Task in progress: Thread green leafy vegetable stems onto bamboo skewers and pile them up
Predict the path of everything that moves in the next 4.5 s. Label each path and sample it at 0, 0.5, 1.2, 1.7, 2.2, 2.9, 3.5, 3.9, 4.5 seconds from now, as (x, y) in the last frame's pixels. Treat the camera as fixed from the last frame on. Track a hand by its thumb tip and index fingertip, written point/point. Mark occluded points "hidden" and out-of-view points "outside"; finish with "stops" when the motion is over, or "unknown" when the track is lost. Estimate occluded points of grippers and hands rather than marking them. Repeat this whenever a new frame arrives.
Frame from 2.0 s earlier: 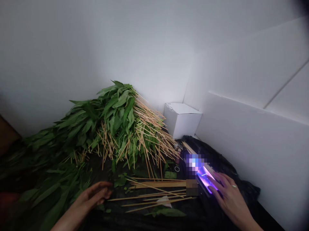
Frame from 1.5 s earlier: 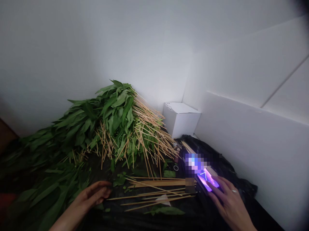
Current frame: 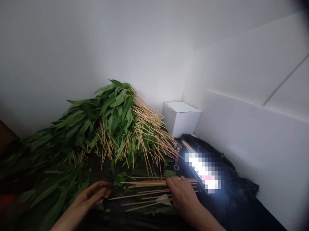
bamboo skewer: (154, 183) (134, 181) (133, 176) (133, 176) (130, 176) (133, 178) (130, 176) stops
left hand: (107, 187)/(111, 184) (102, 184)/(105, 180) (96, 181)/(96, 175) unknown
right hand: (174, 191)/(169, 189) (152, 185)/(149, 187) (123, 184)/(122, 181) (124, 184)/(124, 182) (120, 186)/(117, 181) (122, 185)/(115, 184) (121, 185)/(118, 179) stops

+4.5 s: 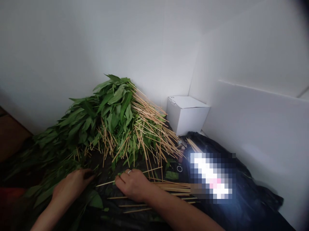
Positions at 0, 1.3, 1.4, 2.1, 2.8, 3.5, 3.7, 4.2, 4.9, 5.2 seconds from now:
bamboo skewer: (129, 176) (131, 174) (131, 174) (128, 179) (128, 179) (127, 180) (123, 190) (126, 192) (129, 185) (130, 179)
green leafy stem: hidden hidden hidden (100, 184) (103, 183) (106, 184) (92, 195) (101, 185) (100, 186) (99, 194)
left hand: (94, 174)/(93, 173) (87, 165)/(89, 158) (99, 169)/(101, 163) (111, 182)/(112, 163) (71, 180)/(78, 172) (109, 189)/(113, 183) (96, 194)/(97, 190) (112, 173)/(113, 170) (109, 173)/(111, 172) (103, 175)/(110, 172)
right hand: (120, 185)/(118, 180) (123, 181)/(118, 171) (123, 180)/(118, 169) (119, 185)/(117, 179) (122, 183)/(119, 180) (120, 185)/(117, 180) (113, 190)/(117, 176) (113, 191)/(113, 176) (108, 199)/(110, 182) (128, 181)/(117, 173)

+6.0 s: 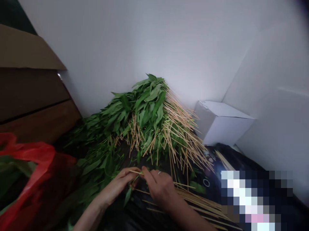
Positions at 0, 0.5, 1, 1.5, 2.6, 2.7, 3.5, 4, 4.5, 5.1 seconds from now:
green leafy stem: (132, 184) (138, 185) (134, 179) (132, 182) (131, 185) (131, 185) (133, 186) (142, 189) (145, 192) (145, 191)
left hand: (142, 172)/(144, 177) (147, 178)/(150, 177) (140, 166)/(140, 165) (138, 165)/(137, 163) (138, 168)/(136, 168) (137, 167)/(136, 168) (135, 168)/(135, 168) (143, 175)/(143, 175) (115, 162)/(117, 163) (121, 177)/(124, 175)
right hand: (148, 179)/(144, 169) (150, 176)/(150, 179) (150, 178)/(146, 164) (154, 178)/(146, 166) (158, 182)/(147, 169) (158, 182)/(147, 169) (157, 184)/(147, 173) (154, 182)/(147, 178) stops

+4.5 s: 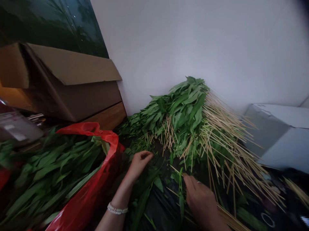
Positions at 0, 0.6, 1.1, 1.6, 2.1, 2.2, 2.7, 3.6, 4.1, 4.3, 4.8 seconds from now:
green leafy stem: hidden (152, 173) (154, 174) (156, 174) (156, 178) (157, 178) (157, 178) (159, 178) (159, 177) (159, 178) (165, 184)
left hand: (153, 155)/(154, 156) (156, 169)/(159, 169) (165, 169)/(165, 165) (163, 167)/(165, 165) (169, 164)/(171, 164) (170, 164)/(172, 165) (171, 166)/(173, 170) (170, 168)/(173, 169) (169, 165)/(168, 165) (169, 166)/(168, 166) (176, 173)/(174, 174)

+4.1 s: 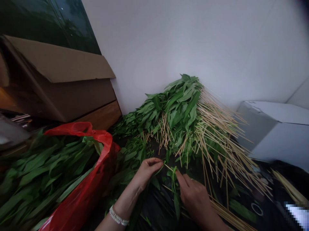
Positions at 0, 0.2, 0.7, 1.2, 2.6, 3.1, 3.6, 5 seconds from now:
green leafy stem: (154, 176) (155, 176) (161, 182) stops
green leafy stem: hidden hidden hidden hidden (147, 168) (142, 162) (147, 169) (151, 173)
left hand: (165, 163)/(164, 164) (165, 165)/(164, 165) (171, 171)/(169, 172) (149, 159)/(150, 158) (150, 168)/(157, 168) (148, 158)/(150, 158) (156, 157)/(158, 154) (163, 165)/(163, 163)

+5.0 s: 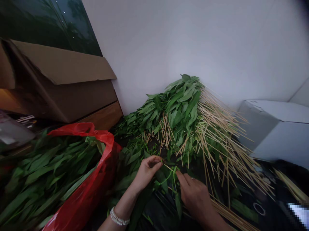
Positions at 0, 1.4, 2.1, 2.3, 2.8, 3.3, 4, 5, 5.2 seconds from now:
bamboo skewer: (187, 181) (187, 181) (188, 181) (188, 181) (188, 182) (188, 187) (187, 188) (189, 181) (189, 181)
green leafy stem: (163, 182) (164, 182) (164, 182) (164, 182) (164, 183) (164, 192) (163, 195) (164, 185) (164, 185)
green leafy stem: (152, 172) (154, 174) (155, 174) (155, 175) (158, 177) (157, 185) (154, 187) (158, 180) (157, 180)
green leafy stem: hidden hidden hidden hidden hidden hidden (130, 153) (145, 167) (147, 169)
left hand: (164, 164)/(164, 162) (164, 165)/(165, 164) (164, 166)/(165, 166) (164, 167)/(165, 167) (167, 170)/(169, 170) (153, 157)/(158, 155) (134, 154)/(132, 143) (158, 161)/(160, 159) (160, 161)/(161, 158)
right hand: (185, 181)/(176, 172) (185, 182)/(177, 172) (186, 182)/(177, 173) (186, 183)/(177, 172) (185, 184)/(177, 173) (181, 183)/(179, 189) (178, 185)/(176, 190) (184, 179)/(180, 182) (183, 179)/(178, 175)

